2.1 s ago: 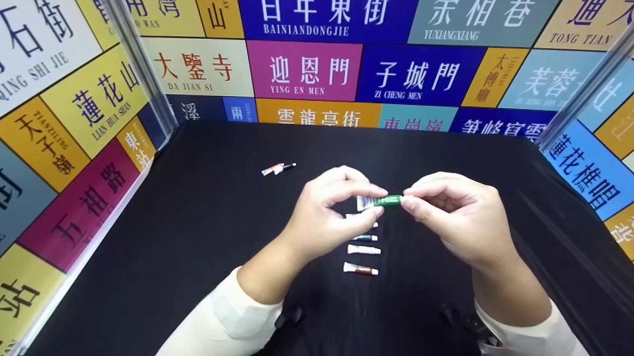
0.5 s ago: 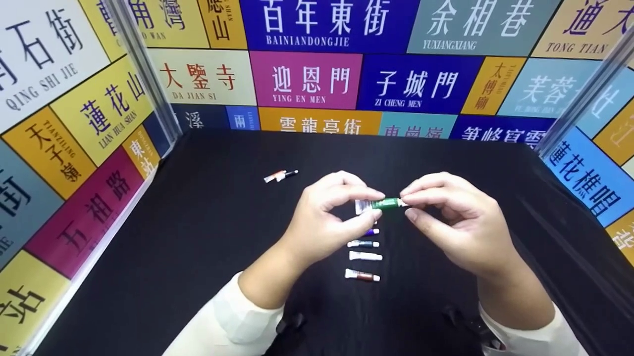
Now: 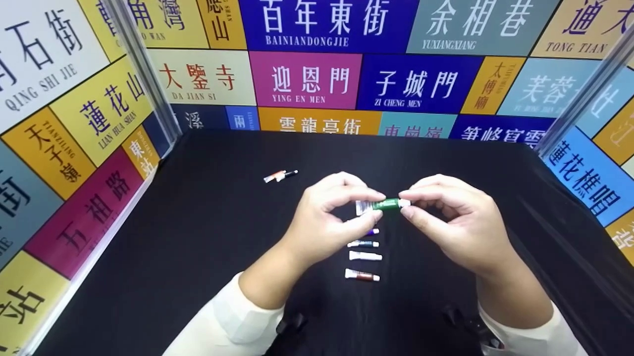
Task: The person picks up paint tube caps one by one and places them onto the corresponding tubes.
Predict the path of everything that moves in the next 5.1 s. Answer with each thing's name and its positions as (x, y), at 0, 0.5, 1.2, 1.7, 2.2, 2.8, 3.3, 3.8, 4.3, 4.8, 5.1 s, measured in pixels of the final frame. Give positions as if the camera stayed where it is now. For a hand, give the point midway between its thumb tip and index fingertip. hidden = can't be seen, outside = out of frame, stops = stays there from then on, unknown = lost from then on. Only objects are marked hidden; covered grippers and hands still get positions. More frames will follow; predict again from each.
green paint tube: (379, 206) (380, 207) (380, 205) (381, 203) (380, 200) (373, 193) (365, 201) (362, 206) (362, 213) stops
small white tube cap: (404, 203) (404, 204) (404, 203) (403, 201) (401, 198) (389, 189) (378, 200) (372, 205) (372, 213) stops
left hand: (387, 201) (389, 202) (388, 201) (389, 201) (386, 196) (376, 191) (369, 200) (364, 204) (364, 210) (363, 203) (355, 193)
right hand: (409, 202) (411, 204) (411, 202) (407, 199) (406, 195) (415, 176) (427, 157) (432, 156) (435, 158) (432, 171) (431, 177)

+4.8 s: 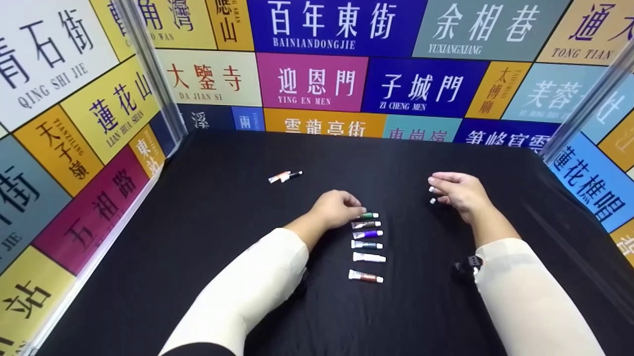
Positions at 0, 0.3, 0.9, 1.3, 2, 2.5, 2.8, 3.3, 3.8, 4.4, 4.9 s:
black paint tube: (291, 175) (291, 175) (291, 175) (291, 175) (291, 175) (296, 172) (300, 177) (300, 183) (302, 187) stops
small white tube cap: (433, 201) (433, 201) (433, 201) (433, 201) (433, 201) (431, 199) (430, 197) (428, 196) (419, 195) (418, 195) (424, 193)
left hand: (367, 205) (359, 195) (332, 172) (309, 161) (301, 165) (301, 169) (304, 175) (305, 180) (306, 185) stops
right hand: (436, 174) (436, 181) (435, 187) (434, 194) (434, 197) (433, 194) (432, 193) (429, 192) (423, 190) (421, 190) (425, 189)

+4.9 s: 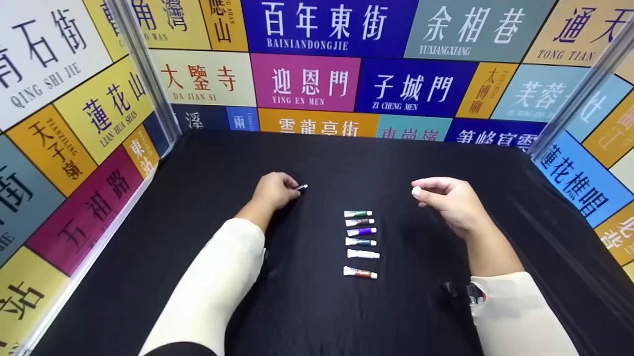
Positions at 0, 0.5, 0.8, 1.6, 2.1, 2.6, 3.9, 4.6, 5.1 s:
black paint tube: (300, 188) (307, 183) (313, 180) (329, 183) (342, 187) (353, 194) (374, 217) (375, 221) (374, 222)
small white tube cap: (416, 190) (413, 192) (413, 193) (414, 200) (418, 208) (421, 218) (413, 217) (403, 219) (400, 219)
left hand: (304, 187) (313, 183) (319, 179) (338, 182) (351, 185) (362, 191) (384, 212) (388, 217) (389, 218)
right hand: (417, 186) (414, 188) (415, 188) (418, 196) (422, 206) (424, 218) (417, 218) (407, 217) (405, 219)

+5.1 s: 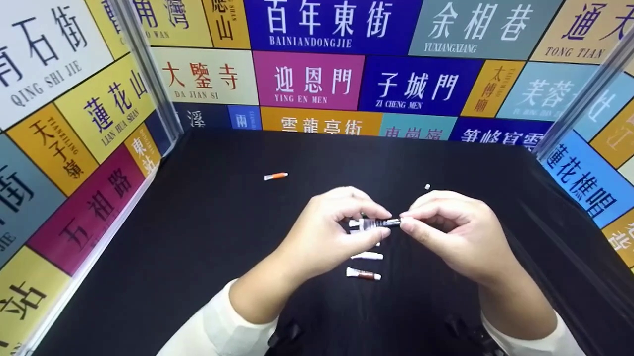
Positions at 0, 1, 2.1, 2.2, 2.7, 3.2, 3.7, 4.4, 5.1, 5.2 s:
black paint tube: (379, 223) (378, 215) (381, 219) (381, 218) (377, 215) (380, 215) (379, 215) (372, 201) (367, 201) (366, 199)
small white tube cap: (405, 221) (401, 211) (403, 217) (404, 215) (400, 212) (402, 213) (402, 211) (391, 198) (384, 198) (381, 196)
left hand: (394, 220) (389, 211) (393, 216) (393, 215) (390, 211) (391, 213) (390, 213) (377, 201) (372, 199) (370, 198)
right hand: (410, 221) (414, 213) (411, 215) (412, 212) (411, 215) (409, 211) (407, 210) (422, 187) (444, 153) (445, 154)

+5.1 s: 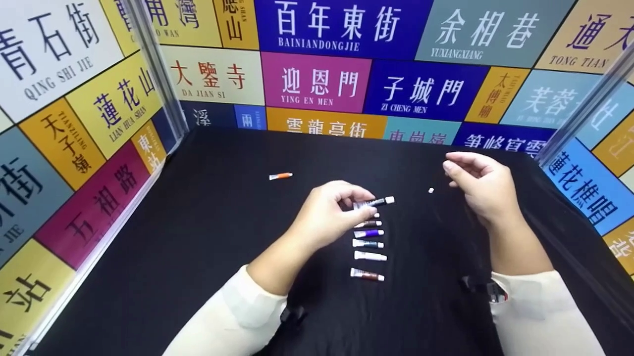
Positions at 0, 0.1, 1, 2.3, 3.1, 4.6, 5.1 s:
small white tube cap: (390, 200) (387, 198) (381, 194) (378, 199) stops
left hand: (378, 200) (376, 199) (373, 193) (372, 198) (370, 201) (327, 170) (302, 165)
right hand: (450, 157) (450, 158) (440, 160) (436, 176) (433, 188) (427, 181) (432, 182)

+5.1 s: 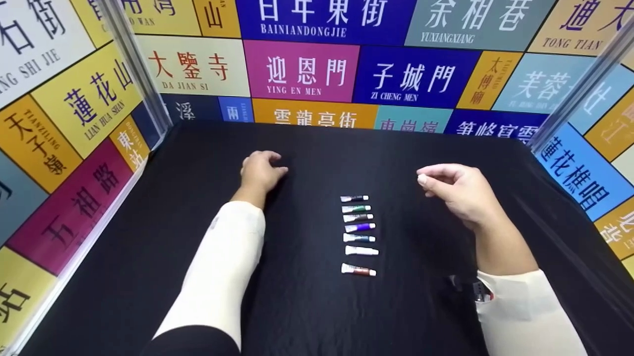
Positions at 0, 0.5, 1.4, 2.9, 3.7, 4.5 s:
orange paint tube: (268, 170) (268, 170) (275, 166) (322, 160) (350, 173) (377, 202)
small white tube cap: (422, 178) (418, 182) (418, 183) (424, 203) (431, 210) (436, 206)
left hand: (290, 159) (280, 159) (282, 166) (332, 156) (358, 171) (385, 199)
right hand: (423, 173) (419, 178) (420, 179) (428, 202) (435, 209) (437, 205)

